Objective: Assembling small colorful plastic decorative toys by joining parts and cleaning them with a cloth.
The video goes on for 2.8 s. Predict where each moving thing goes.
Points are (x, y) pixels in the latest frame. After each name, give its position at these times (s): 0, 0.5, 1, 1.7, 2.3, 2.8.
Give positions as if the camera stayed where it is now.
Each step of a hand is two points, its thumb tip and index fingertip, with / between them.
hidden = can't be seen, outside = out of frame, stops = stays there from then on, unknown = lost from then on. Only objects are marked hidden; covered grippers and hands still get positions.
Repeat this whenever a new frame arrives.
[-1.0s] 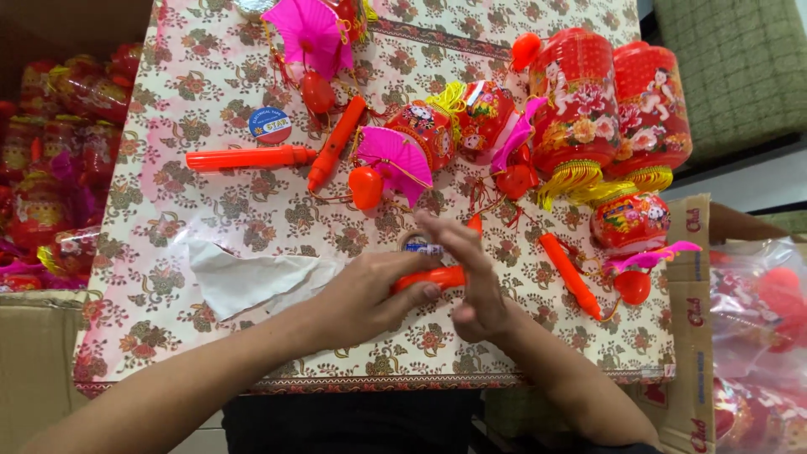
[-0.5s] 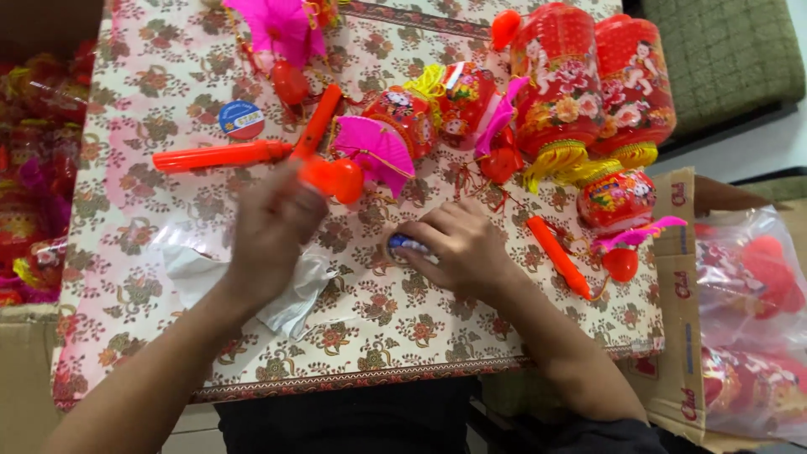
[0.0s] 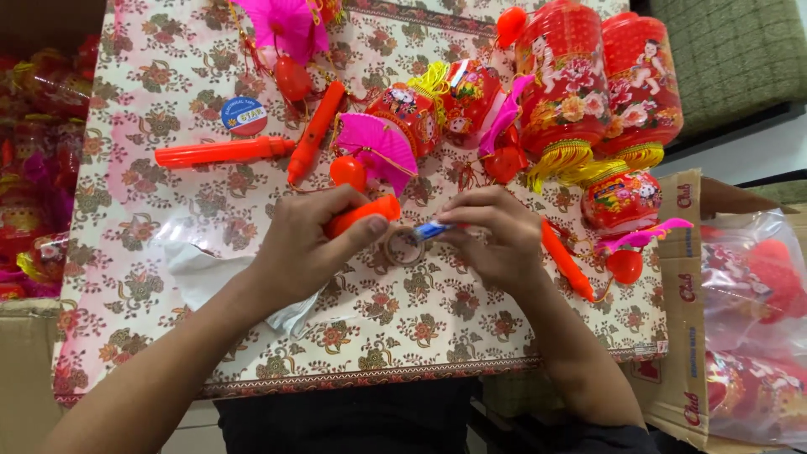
orange plastic handle tube: (363, 216) (388, 228) (398, 240) (375, 208) (383, 232) (368, 244)
blue and white battery: (432, 230) (478, 199) (441, 226) (393, 196) (411, 228) (406, 244)
small orange handle cap: (462, 216) (462, 216) (462, 216) (462, 216) (458, 237) (434, 245)
small round red lantern with pink fan: (477, 102) (477, 102) (477, 102) (477, 102) (501, 115) (483, 161)
left hand: (383, 222)/(375, 223) (399, 234)/(398, 229) (408, 252)/(412, 233) (377, 210)/(390, 220) (391, 236)/(393, 234) (383, 258)/(387, 237)
right hand: (437, 236)/(442, 219) (473, 212)/(471, 185) (430, 240)/(443, 208) (482, 206)/(456, 197) (446, 244)/(458, 221) (431, 254)/(438, 232)

